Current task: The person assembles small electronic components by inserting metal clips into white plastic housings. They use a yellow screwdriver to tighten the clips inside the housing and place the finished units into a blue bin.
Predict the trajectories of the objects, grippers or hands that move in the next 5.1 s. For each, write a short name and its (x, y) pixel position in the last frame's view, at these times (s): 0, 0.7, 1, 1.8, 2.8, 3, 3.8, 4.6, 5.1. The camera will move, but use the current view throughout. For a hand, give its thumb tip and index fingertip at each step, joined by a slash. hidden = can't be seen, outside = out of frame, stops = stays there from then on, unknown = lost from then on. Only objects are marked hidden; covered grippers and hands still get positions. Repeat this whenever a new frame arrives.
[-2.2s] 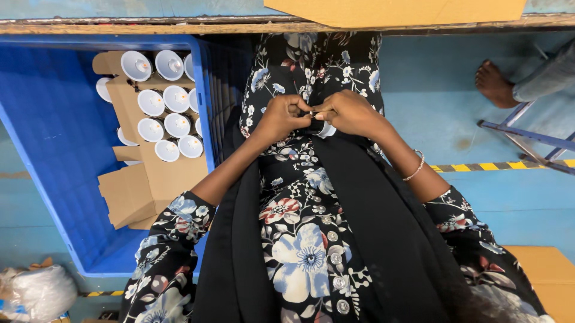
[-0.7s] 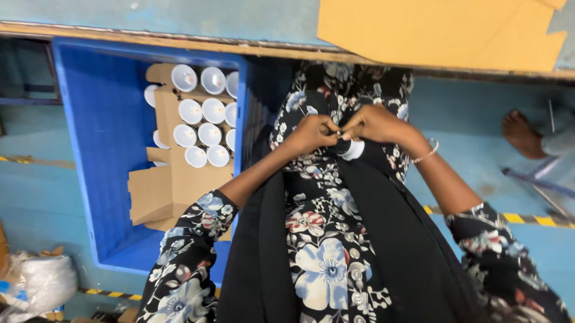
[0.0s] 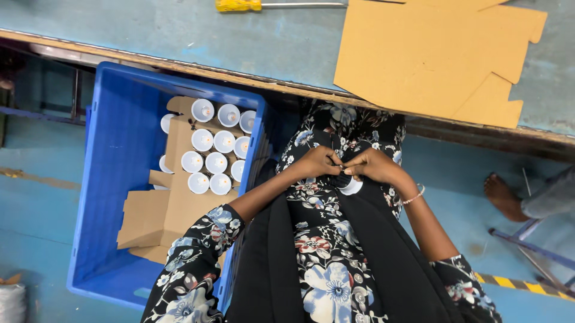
white lamp housing with black heat sink: (347, 183) (347, 182) (350, 181) (352, 179) (352, 180) (354, 181) (349, 177) (357, 154) (354, 153)
metal spring clip: (342, 168) (342, 167) (343, 166) (344, 166) (345, 167) (344, 168) (348, 178) (356, 156) (354, 155)
left hand: (339, 172)/(338, 166) (338, 172)/(339, 166) (340, 173)/(340, 167) (342, 171)/(342, 167) (342, 170)/(340, 169) (343, 171)/(342, 170) (341, 177)/(343, 170) (351, 154)/(354, 148) (348, 155)/(352, 148)
right hand: (347, 172)/(350, 176) (346, 171)/(344, 170) (349, 172)/(347, 168) (350, 171)/(347, 166) (350, 171)/(348, 167) (350, 172)/(345, 168) (346, 186)/(350, 171) (353, 165)/(359, 156) (351, 163)/(356, 160)

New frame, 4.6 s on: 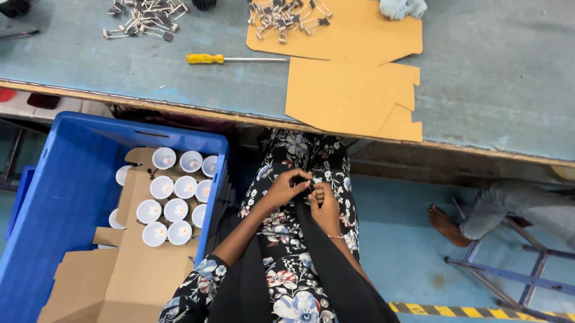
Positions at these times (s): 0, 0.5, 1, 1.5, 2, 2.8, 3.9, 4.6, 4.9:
white lamp housing with black heat sink: (313, 185) (310, 184) (304, 185) (302, 185) (300, 183) (304, 181) (315, 183) (313, 181) (305, 177)
left hand: (308, 185)/(309, 180) (304, 186)/(308, 180) (301, 192)/(305, 182) (301, 194)/(304, 181) (301, 195)/(304, 182) (299, 192)/(307, 175) (302, 190)/(308, 189) (301, 191)/(311, 173) (298, 188)/(304, 170)
right hand: (310, 195)/(315, 187) (308, 193)/(312, 190) (306, 196)/(308, 192) (306, 194)/(308, 192) (305, 197)/(306, 188) (306, 195)/(305, 196) (310, 197)/(299, 201) (315, 194)/(303, 195) (313, 189)/(303, 190)

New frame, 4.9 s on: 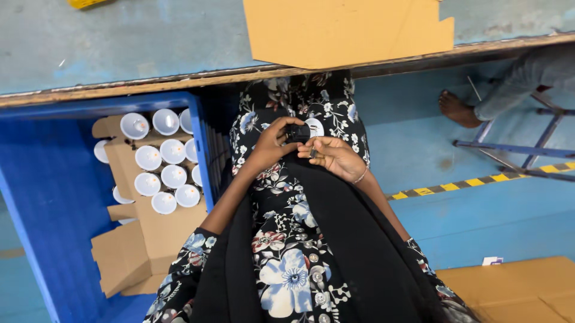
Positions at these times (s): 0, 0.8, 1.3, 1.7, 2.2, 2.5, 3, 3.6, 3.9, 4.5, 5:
white lamp housing with black heat sink: (305, 131) (308, 136) (309, 138) (309, 138) (304, 139) (307, 141) (307, 140) (312, 146) (314, 142) (350, 88) (332, 42)
yellow screwdriver: (90, 3) (90, 3) (90, 3) (90, 3) (90, 3) (90, 3) (90, 3) (90, 3) (90, 3) (90, 3) outside
metal spring clip: (313, 151) (306, 159) (312, 156) (318, 143) (308, 136) (305, 137) (304, 136) (305, 137) (308, 133) (382, 89) (341, 57)
left hand: (300, 147)/(302, 123) (299, 135)/(303, 133) (304, 141)/(304, 136) (304, 144)/(306, 137) (302, 144)/(299, 134) (302, 143)/(300, 136) (299, 144)/(298, 136) (301, 140)/(302, 138) (302, 141)/(302, 134) (141, 24)/outside outside
right hand: (318, 142)/(307, 146) (308, 151)/(299, 158) (310, 153)/(307, 159) (316, 148)/(318, 138) (312, 142)/(306, 131) (310, 142)/(305, 130) (307, 140)/(304, 130) (310, 141)/(308, 134) (315, 139)/(309, 126) (378, 100)/(385, 92) (334, 67)/(342, 71)

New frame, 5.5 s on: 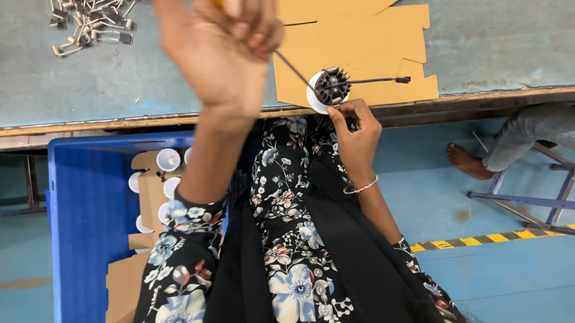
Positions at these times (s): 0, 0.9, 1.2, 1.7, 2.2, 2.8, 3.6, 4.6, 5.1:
white lamp housing with black heat sink: (329, 90) (329, 90) (329, 90) (329, 91) (330, 90) (331, 88) (359, 100) (105, 250) (133, 196)
yellow screwdriver: (270, 47) (315, 37) (326, 38) (313, 35) (298, 33) (299, 27) (190, 98) (128, 256) (141, 202)
left hand: outside/(230, 33) outside/(305, 28) outside/(304, 35) outside/(285, 24) outside/(266, 9) outside/(270, 13) (124, 104)/(198, 117) (112, 246)/(125, 246) (138, 193)/(140, 200)
right hand: (330, 108)/(338, 112) (328, 108)/(338, 112) (327, 108)/(337, 111) (328, 109)/(340, 111) (341, 103)/(340, 110) (336, 105)/(341, 109) (380, 102)/(359, 97) (306, 139)/(301, 144) (355, 135)/(350, 134)

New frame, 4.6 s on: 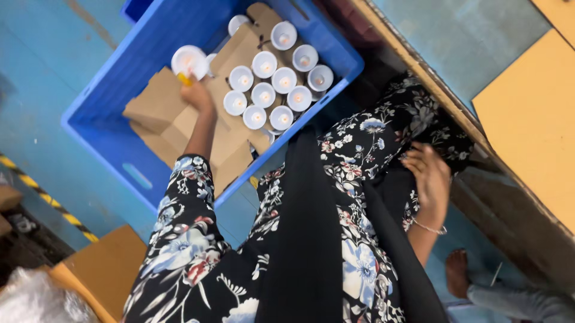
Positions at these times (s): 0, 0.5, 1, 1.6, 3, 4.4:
white lamp housing with black heat sink: (190, 63) (246, 43) (265, 17) (264, 12) stops
yellow screwdriver: (190, 83) (236, 52) (253, 27) (228, 31) (501, 192) outside
left hand: (187, 62)/(193, 73) (242, 42)/(236, 48) (266, 14)/(263, 31) outside/(243, 11) (467, 172)/(512, 123) (485, 21)/(486, 22)
right hand: (428, 150)/(415, 147) (458, 184)/(453, 179) (450, 189)/(444, 181) (451, 178)/(446, 173) (466, 210)/(455, 210) outside

